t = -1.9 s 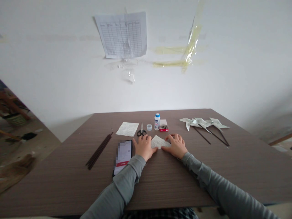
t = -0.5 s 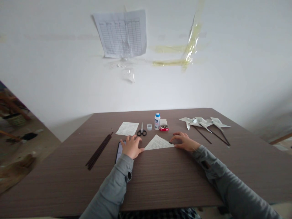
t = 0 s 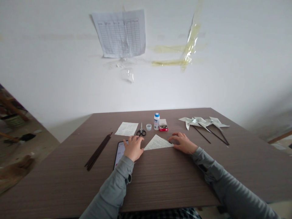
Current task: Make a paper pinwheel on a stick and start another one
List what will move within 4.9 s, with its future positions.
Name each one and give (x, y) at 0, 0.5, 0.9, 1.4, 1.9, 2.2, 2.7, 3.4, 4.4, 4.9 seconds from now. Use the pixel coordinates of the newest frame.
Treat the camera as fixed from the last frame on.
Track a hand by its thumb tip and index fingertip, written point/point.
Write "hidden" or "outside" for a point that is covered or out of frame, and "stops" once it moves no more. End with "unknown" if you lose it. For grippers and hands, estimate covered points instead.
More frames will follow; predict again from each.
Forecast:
square of printed paper: (158, 143) (157, 142) (157, 142) (158, 142) (158, 141) (158, 142) (159, 142) (161, 149) (158, 145) (158, 145)
left hand: (141, 149)/(145, 142) (149, 149)/(150, 143) (148, 148)/(150, 144) (146, 148)/(150, 144) (146, 147)/(150, 145) (145, 145)/(150, 144) (147, 141)/(151, 145) (149, 150)/(150, 148) (154, 150)/(157, 142) (155, 150)/(153, 141)
right hand: (175, 146)/(167, 142) (168, 144)/(164, 141) (168, 144)/(164, 142) (168, 143)/(164, 141) (168, 143)/(164, 142) (169, 143)/(167, 143) (170, 145)/(168, 145) (168, 146)/(167, 147) (160, 151)/(154, 143) (163, 151)/(156, 141)

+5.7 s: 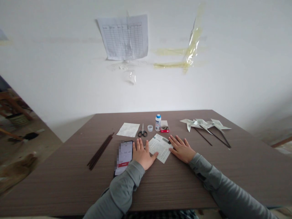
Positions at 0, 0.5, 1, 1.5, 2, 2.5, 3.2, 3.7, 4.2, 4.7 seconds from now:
black-handled scissors: (143, 131) (143, 131) (143, 131) (143, 132) (143, 135) (151, 136) (154, 140) (161, 141) (166, 142) (168, 142)
left hand: (155, 152)/(145, 141) (156, 152)/(147, 141) (147, 142)/(142, 136) (142, 141)/(143, 139) (139, 141)/(143, 141) (148, 143)/(153, 144) (152, 148)/(152, 144) stops
right hand: (170, 148)/(165, 139) (169, 148)/(165, 139) (171, 144)/(166, 139) (170, 146)/(166, 139) (169, 148)/(165, 140) (169, 147)/(164, 141) (165, 149)/(159, 142) (169, 143)/(166, 145) (170, 142)/(169, 144) (173, 144)/(170, 144)

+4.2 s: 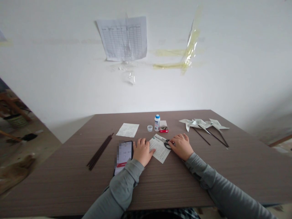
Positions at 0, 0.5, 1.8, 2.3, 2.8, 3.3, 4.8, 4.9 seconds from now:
square of printed paper: (159, 148) (159, 148) hidden (162, 141) (162, 136) (162, 136) (154, 127) (153, 126)
black-handled scissors: (165, 142) (166, 143) hidden (172, 134) (175, 132) (176, 131) (171, 143) (170, 143)
left hand: (152, 150)/(151, 146) (151, 150)/(151, 145) (151, 150)/(151, 143) (150, 146)/(147, 142) (153, 146)/(156, 146) (158, 148)/(155, 148) (157, 139)/(151, 139) (157, 138)/(151, 138)

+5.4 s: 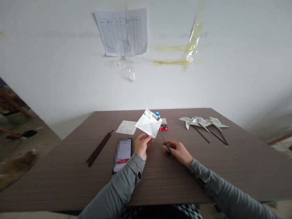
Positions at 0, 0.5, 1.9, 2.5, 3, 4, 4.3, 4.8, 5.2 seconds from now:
black-handled scissors: (166, 145) (162, 147) (161, 147) stops
right hand: (160, 147)/(161, 146) (157, 152)/(159, 152) (156, 154)/(157, 154) stops

